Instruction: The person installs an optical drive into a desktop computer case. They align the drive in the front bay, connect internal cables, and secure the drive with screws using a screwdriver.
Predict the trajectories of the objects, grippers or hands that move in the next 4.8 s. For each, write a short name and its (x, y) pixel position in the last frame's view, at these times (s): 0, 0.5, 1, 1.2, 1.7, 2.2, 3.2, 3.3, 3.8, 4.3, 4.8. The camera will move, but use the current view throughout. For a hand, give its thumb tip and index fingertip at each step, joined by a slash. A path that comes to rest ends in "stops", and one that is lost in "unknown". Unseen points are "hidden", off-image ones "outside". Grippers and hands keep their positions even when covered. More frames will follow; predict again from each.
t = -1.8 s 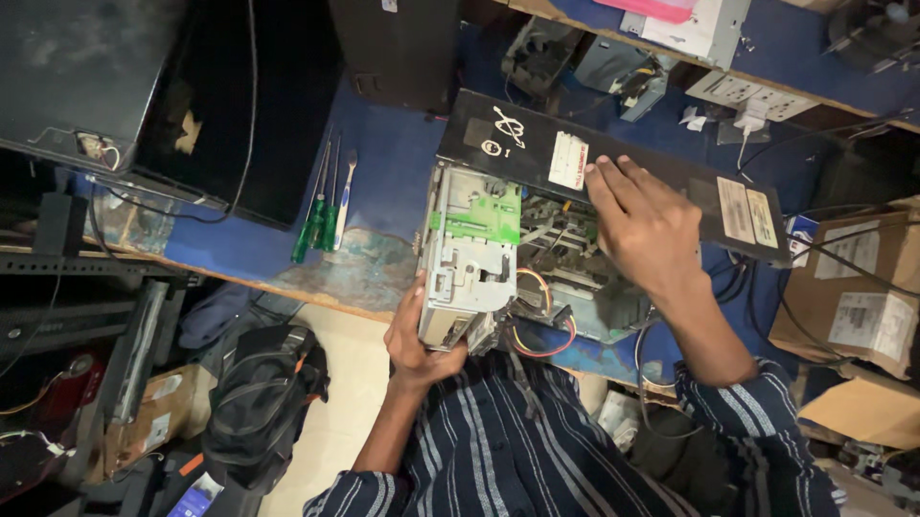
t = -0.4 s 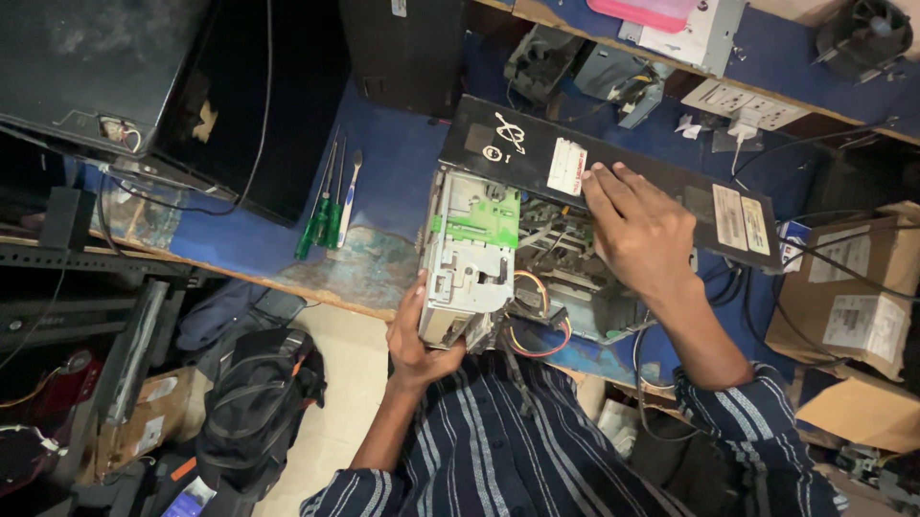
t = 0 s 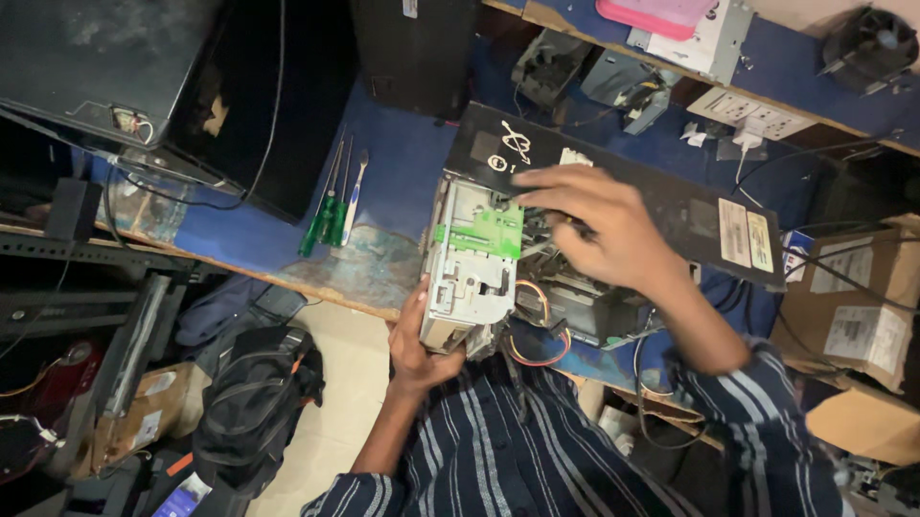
open desktop computer case: (597, 241) (591, 250) (577, 250) (573, 252) (573, 244) (574, 245) (588, 245) (591, 242) (600, 224) (599, 226) (592, 236)
optical drive in metal cage with green latch: (474, 264) (474, 278) (469, 286) (468, 290) (476, 283) (471, 286) (482, 267) (486, 259) (493, 242) (488, 239) (481, 251)
left hand: (455, 331)/(422, 293) (460, 330)/(422, 297) (461, 338)/(421, 302) (460, 344)/(420, 305) (473, 335)/(429, 301) (466, 337)/(426, 300) (472, 318)/(437, 281) (476, 317)/(441, 275) (477, 315)/(437, 268) (524, 314)/(490, 323) (513, 328)/(480, 335)
right hand: (561, 222)/(527, 202) (445, 237)/(442, 241) (442, 253)/(446, 252) (441, 256)/(443, 255) (430, 233)/(439, 238) (437, 238)/(439, 243) (493, 247)/(459, 217) (497, 222)/(465, 203) (501, 194)/(482, 187) (498, 214)/(476, 196) (492, 245)/(468, 212)

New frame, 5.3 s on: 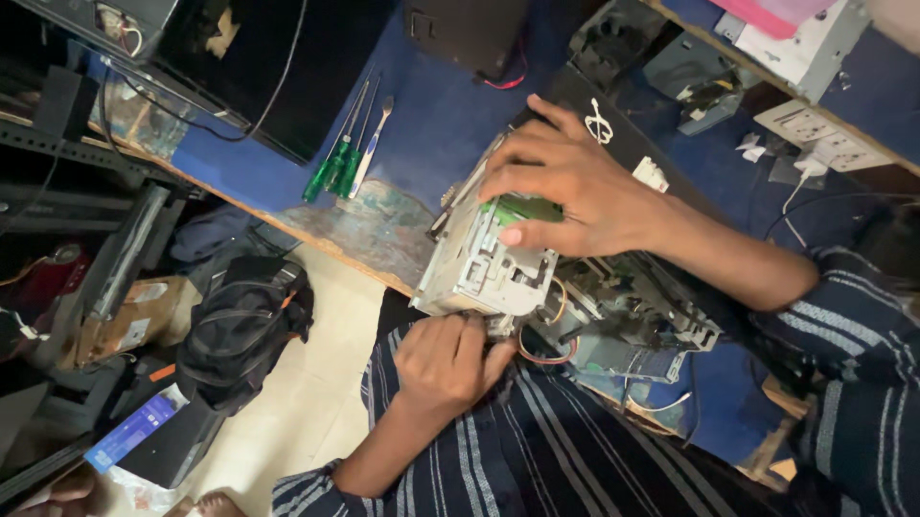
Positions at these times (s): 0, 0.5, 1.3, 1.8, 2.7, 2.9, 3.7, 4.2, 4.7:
optical drive in metal cage with green latch: (493, 253) (491, 264) (489, 273) (495, 266) (477, 272) (478, 275) (486, 263) (487, 262) (492, 253)
left hand: (515, 330)/(477, 327) (507, 336)/(482, 338) (456, 335)/(436, 269) (459, 330)/(440, 260) (503, 341)/(471, 350) (499, 339)/(467, 351) (467, 352)/(431, 259) (470, 349)/(434, 256) (475, 337)/(433, 257)
right hand: (508, 243)/(489, 201) (504, 277)/(482, 219) (512, 290)/(459, 212) (527, 247)/(486, 217) (489, 289)/(467, 234) (490, 294)/(467, 234) (501, 222)/(469, 205) (507, 221)/(480, 218) (514, 215)/(489, 206)

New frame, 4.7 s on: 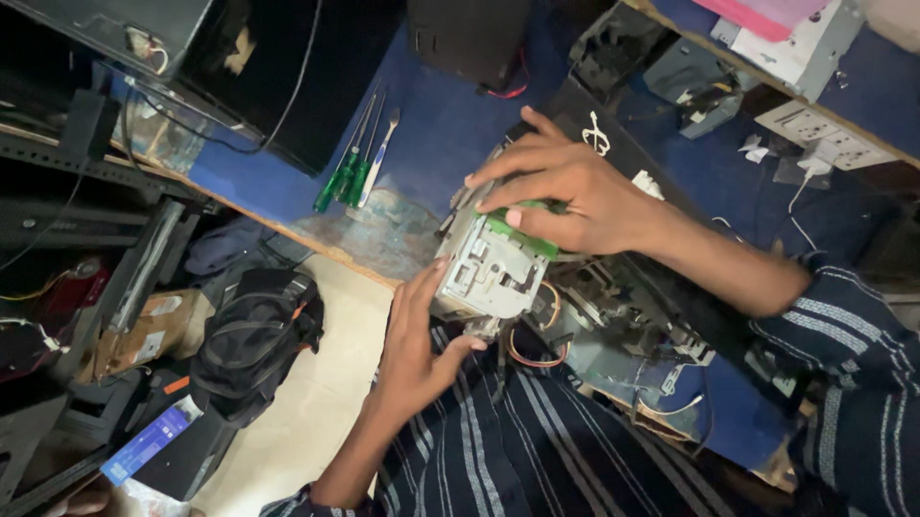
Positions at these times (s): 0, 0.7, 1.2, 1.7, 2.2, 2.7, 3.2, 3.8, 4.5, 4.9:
open desktop computer case: (621, 280) (605, 288) (609, 281) (617, 277) (601, 246) (578, 232) (563, 245) (539, 238) stops
optical drive in metal cage with green latch: (496, 258) (481, 278) (489, 266) (496, 256) (503, 225) (487, 205) (485, 181) (491, 124) (506, 123) (503, 122)
left hand: (481, 342)/(439, 264) (437, 341)/(430, 271) (466, 335)/(437, 263) (468, 327)/(448, 252) (484, 305)/(461, 237) (470, 282)/(459, 239) (478, 248)/(459, 217) (488, 168)/(454, 183) (506, 165)/(490, 126) (500, 156)/(493, 103)
right hand: (515, 221)/(491, 213) (518, 236)/(466, 170) (524, 238)/(482, 155) (624, 427)/(612, 412) (526, 334)/(526, 314) (531, 321)/(529, 293) (524, 334)/(518, 310) (514, 338)/(513, 336) stops

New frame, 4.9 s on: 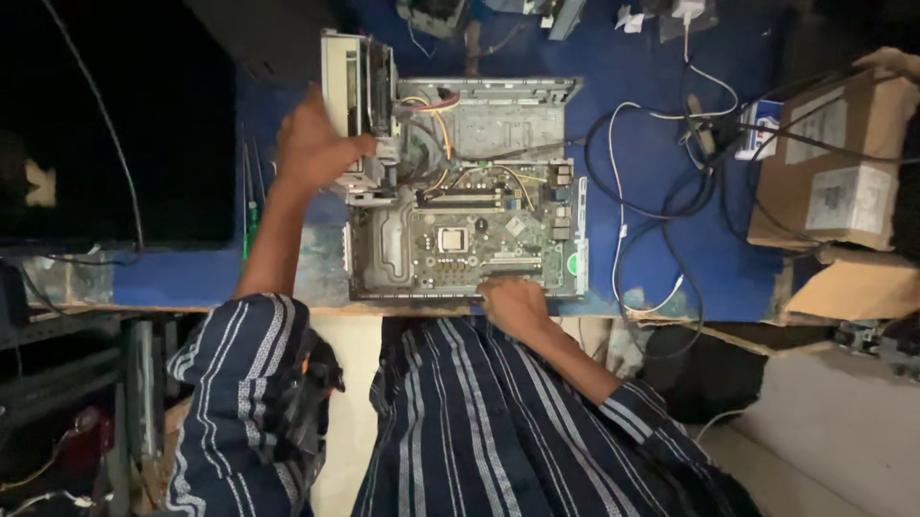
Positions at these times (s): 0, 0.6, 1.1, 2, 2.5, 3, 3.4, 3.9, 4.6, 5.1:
optical drive in metal cage with green latch: (359, 108) (381, 102) (355, 108) (360, 105) (360, 105) (372, 105) (357, 104) (359, 103) (351, 102) (349, 102)
multicolored power cable bundle: (436, 122) (436, 122) (436, 122) (436, 122) (436, 122) (436, 122) (436, 122) (433, 111) (429, 102) (420, 86)
dark SATA data cable: (525, 146) (525, 146) (525, 146) (525, 146) (525, 146) (506, 160) (462, 147) (530, 146) stops
left hand: (372, 142)/(341, 94) (393, 144)/(346, 95) (367, 146)/(331, 102) (373, 145)/(329, 101) (372, 145)/(334, 103) (390, 144)/(342, 97) (372, 143)/(333, 92) (372, 142)/(333, 88) (367, 142)/(327, 82) (365, 138)/(331, 77)
right hand: (489, 304)/(487, 298) (486, 304)/(486, 295) (467, 299)/(478, 288) (524, 99)/(509, 78) (635, 163)/(628, 154) (539, 210)/(549, 197) (446, 162)/(451, 161) (431, 124)/(427, 106) (465, 110)/(454, 92) (418, 112)/(432, 65)

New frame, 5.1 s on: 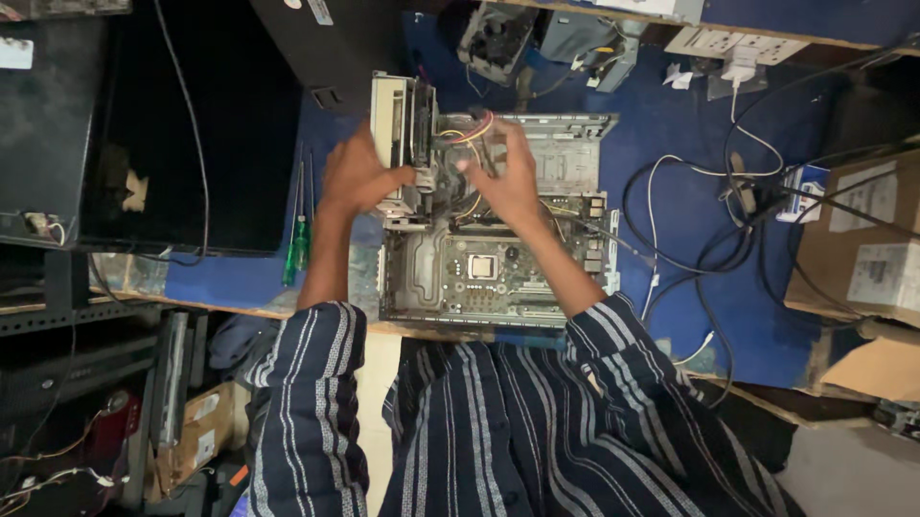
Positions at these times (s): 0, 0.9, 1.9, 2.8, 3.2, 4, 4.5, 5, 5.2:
multicolored power cable bundle: (473, 144) (480, 145) (464, 162) (472, 166) (470, 167) (482, 179) (474, 205) (482, 204) (483, 202)
right hand: (464, 155)/(483, 114) (481, 125)/(484, 107) (462, 175)/(454, 139) (462, 169)/(451, 132) (470, 135)/(453, 132) (448, 134)/(460, 120) (464, 174)/(458, 152) (460, 167)/(462, 150) (458, 169)/(467, 149)

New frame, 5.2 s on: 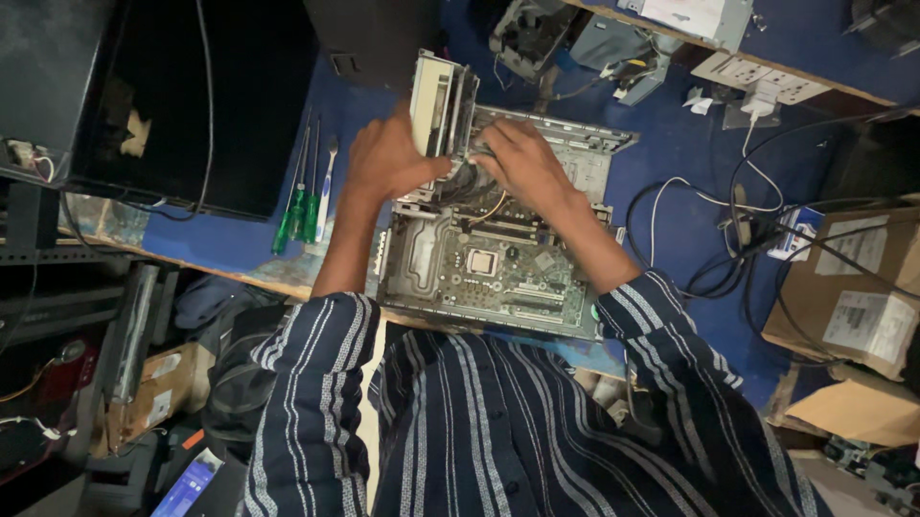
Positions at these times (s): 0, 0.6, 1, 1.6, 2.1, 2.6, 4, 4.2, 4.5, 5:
multicolored power cable bundle: (497, 201) (502, 194) (504, 187) (499, 170) (499, 170) (498, 176) (500, 192) stops
right hand: (476, 163)/(488, 144) (475, 165)/(506, 143) (495, 166)/(507, 155) (522, 161)/(523, 153) (544, 168)/(533, 154) (507, 158)/(500, 148) (487, 153)/(484, 138) (485, 152)/(480, 143) (485, 152)/(482, 140) (489, 159)/(489, 147)

